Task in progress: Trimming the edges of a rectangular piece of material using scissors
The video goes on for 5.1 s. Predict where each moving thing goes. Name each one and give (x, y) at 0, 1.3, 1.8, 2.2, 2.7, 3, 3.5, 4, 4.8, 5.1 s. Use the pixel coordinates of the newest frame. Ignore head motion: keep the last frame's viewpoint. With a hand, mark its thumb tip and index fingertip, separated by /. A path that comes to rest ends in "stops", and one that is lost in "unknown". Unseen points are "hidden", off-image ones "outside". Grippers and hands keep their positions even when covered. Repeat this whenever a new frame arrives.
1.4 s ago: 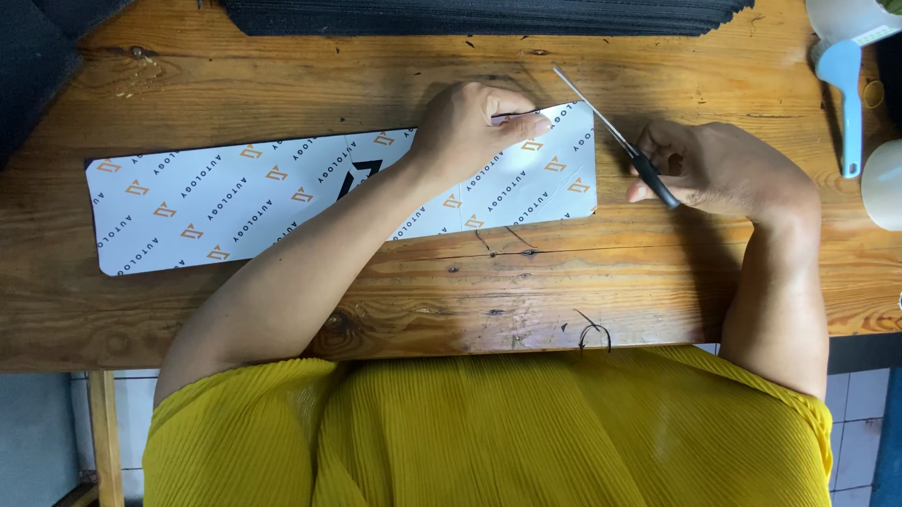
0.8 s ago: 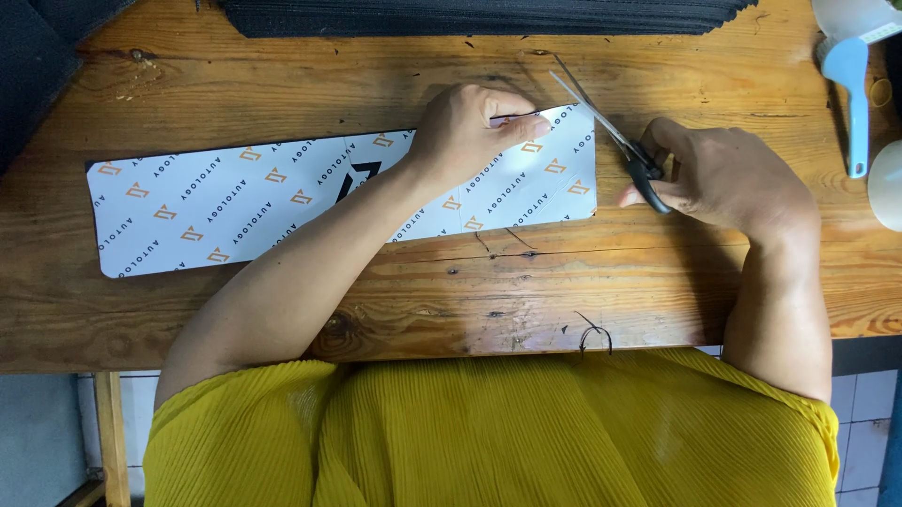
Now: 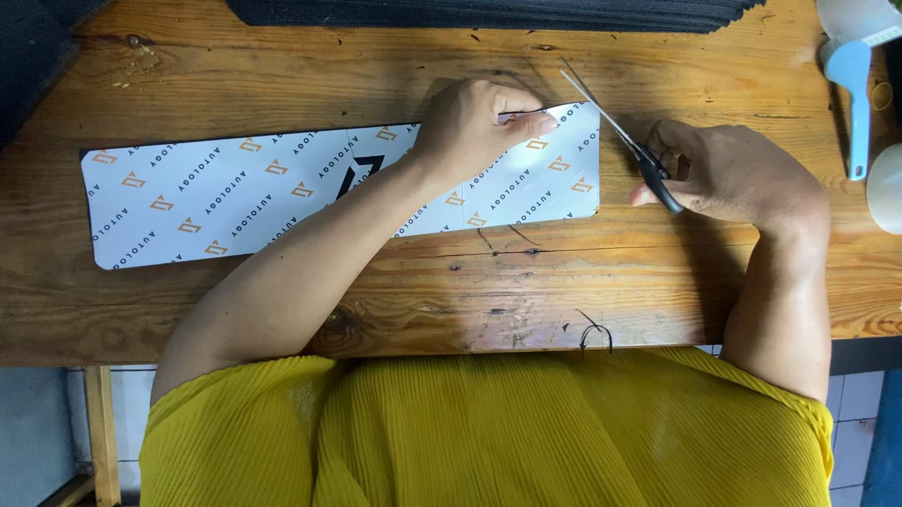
black-handled scissors: (630, 145) (637, 139) (634, 135) (636, 136) (635, 131) (659, 113) (652, 104) (661, 105) stops
left hand: (552, 119)/(512, 140) (551, 120)/(522, 143) (549, 122)/(510, 141) (550, 122)/(516, 145) (549, 123)/(516, 145) (549, 121)/(506, 140) (551, 120)/(531, 139) (552, 113)/(532, 135) (549, 108)/(525, 129) (538, 90)/(527, 106)
right hand: (642, 197)/(662, 186) (639, 198)/(679, 165) (635, 192)/(685, 159) (637, 191)/(687, 163) (634, 185)/(683, 156) (647, 160)/(691, 148) (666, 145)/(695, 102) (687, 103)/(683, 90) (585, 134)/(597, 143) (570, 171)/(580, 193)

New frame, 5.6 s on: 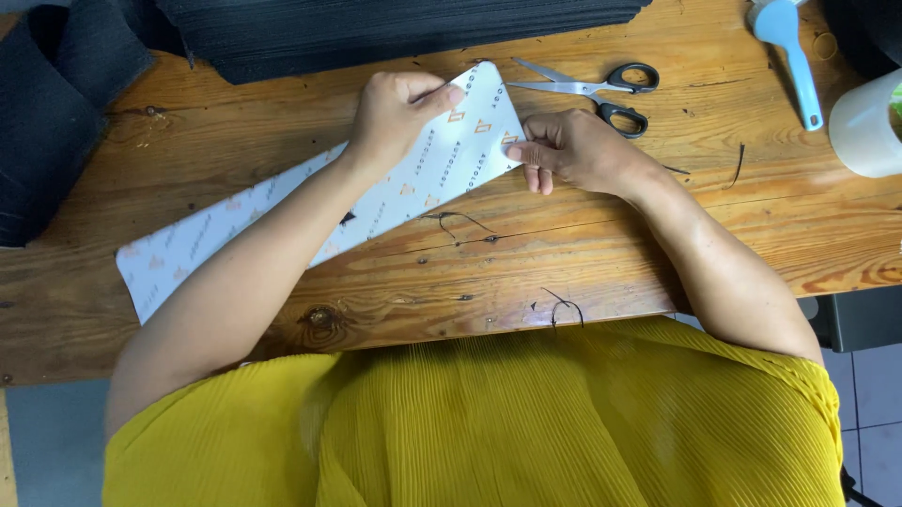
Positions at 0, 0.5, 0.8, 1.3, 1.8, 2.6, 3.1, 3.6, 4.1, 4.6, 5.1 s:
white logo-printed rectangular strip: (333, 214) (348, 246) (345, 240) (350, 240) (345, 238) (348, 236) (345, 236) (344, 234) (339, 232) (332, 234) (331, 228)
black-handled scissors: (584, 89) (584, 89) (584, 89) (584, 89) (584, 89) (584, 89) (584, 89) (598, 92) (572, 104) (542, 82) (512, 110)
left hand: (460, 90)/(449, 115) (453, 113)/(446, 133) (455, 145)/(432, 144) (452, 135)/(434, 138) (444, 125)/(417, 136) (442, 120)/(409, 132) (437, 115)/(410, 129) (436, 111)/(403, 126) (424, 103)/(423, 100) (415, 97)/(399, 120) (407, 95)/(395, 102)
right hand: (506, 153)/(530, 171) (505, 162)/(532, 176) (505, 153)/(530, 172) (536, 108)/(525, 131) (508, 127)/(520, 145) (509, 130)/(520, 115) (555, 101)/(565, 91) (641, 121)/(641, 83) (598, 129)/(608, 105) (532, 141)/(534, 128) (506, 154)/(528, 145)

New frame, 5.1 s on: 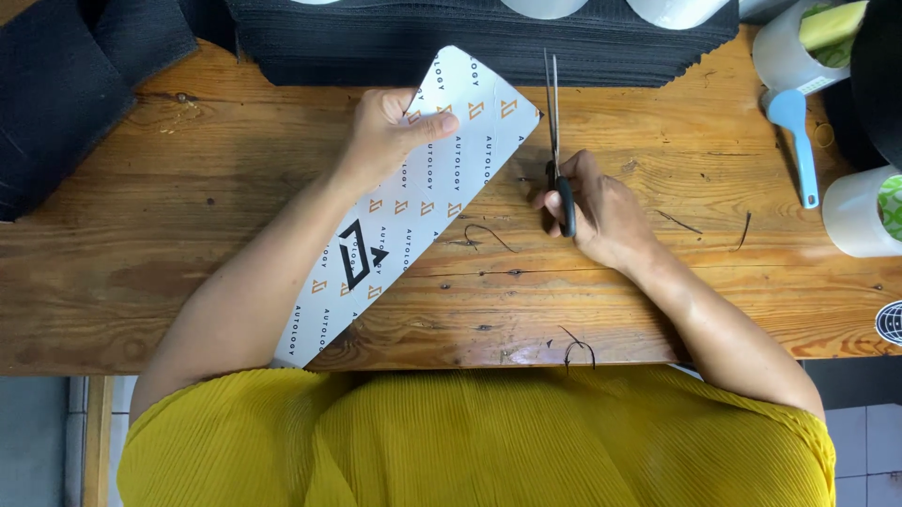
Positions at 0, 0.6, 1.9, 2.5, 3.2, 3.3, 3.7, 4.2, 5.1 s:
left hand: (456, 124)/(442, 129) (459, 125)/(446, 131) (458, 126)/(456, 120) stops
right hand: (547, 193)/(562, 186) (536, 190)/(557, 189) stops

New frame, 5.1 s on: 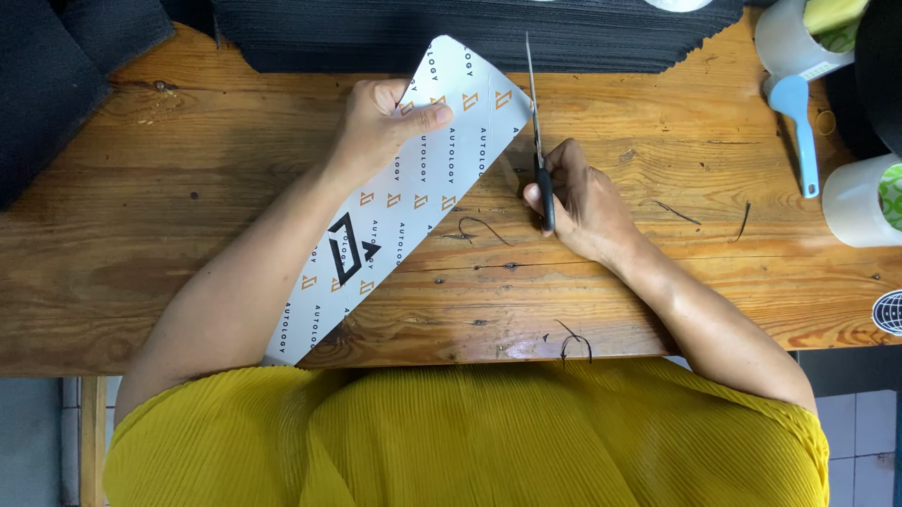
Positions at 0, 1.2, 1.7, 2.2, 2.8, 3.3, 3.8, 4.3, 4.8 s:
black-handled scissors: (537, 142) (539, 135) (557, 138) (537, 141) stops
right hand: (526, 186)/(548, 179) (525, 184)/(560, 173) (546, 180)/(558, 176) (526, 184)/(546, 178) (520, 183)/(543, 176) (517, 181)/(543, 174) stops

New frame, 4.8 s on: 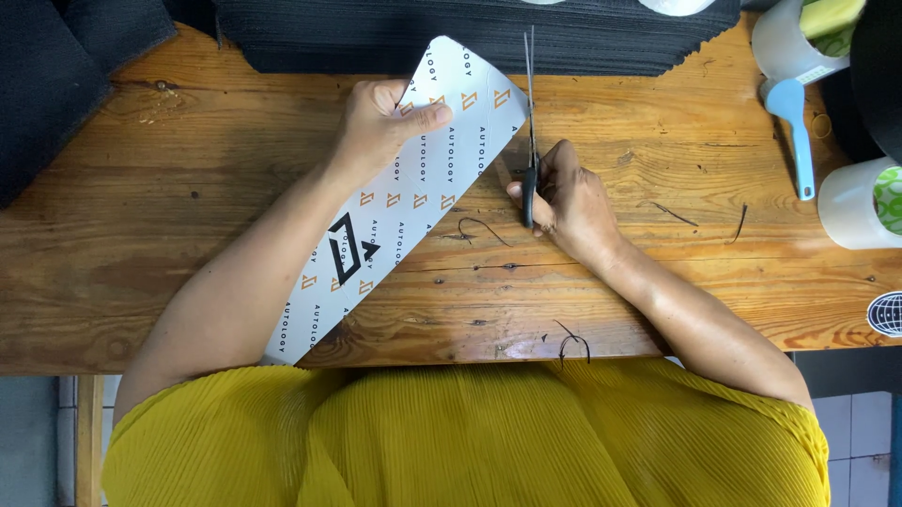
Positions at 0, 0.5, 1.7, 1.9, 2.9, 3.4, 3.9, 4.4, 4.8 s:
black-handled scissors: (531, 138) (535, 138) (543, 136) (560, 129) (540, 144) (539, 138) (536, 135) (535, 132) (571, 122)
right hand: (511, 187)/(547, 180) (514, 185)/(551, 181) (530, 186)/(556, 176) (545, 176)/(568, 167) (539, 185)/(550, 189) (532, 182)/(549, 179) (517, 188)/(554, 173) (515, 187)/(561, 169) (546, 175)/(568, 162)

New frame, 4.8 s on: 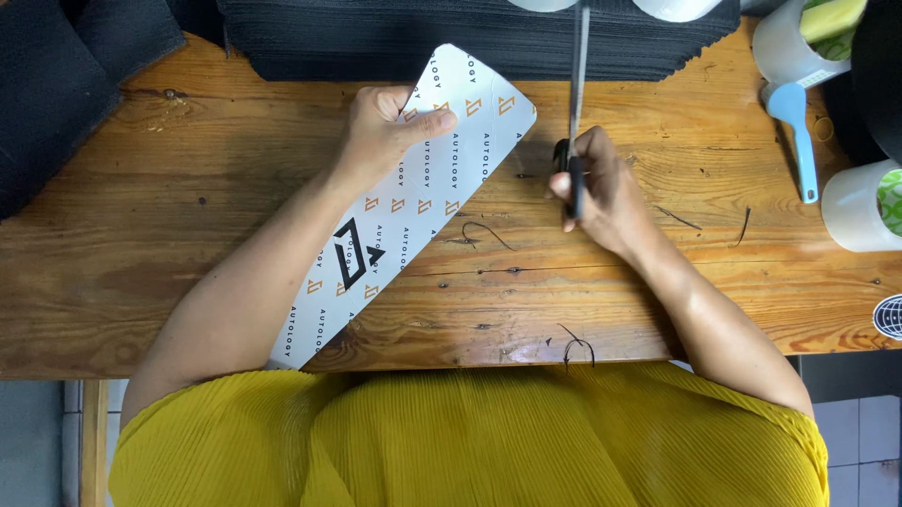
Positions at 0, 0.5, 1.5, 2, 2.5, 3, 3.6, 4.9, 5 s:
black-handled scissors: (574, 127) (550, 145) (616, 94) (551, 112) (547, 109) (557, 109) (576, 114) (544, 153) (543, 152)
right hand: (549, 179)/(571, 166) (551, 186)/(557, 191) (555, 125)/(594, 91) (545, 133)/(580, 110) (539, 126)/(579, 107) (543, 126)/(581, 106) (554, 160)/(560, 147) (551, 193)/(523, 202) (545, 196)/(524, 200)

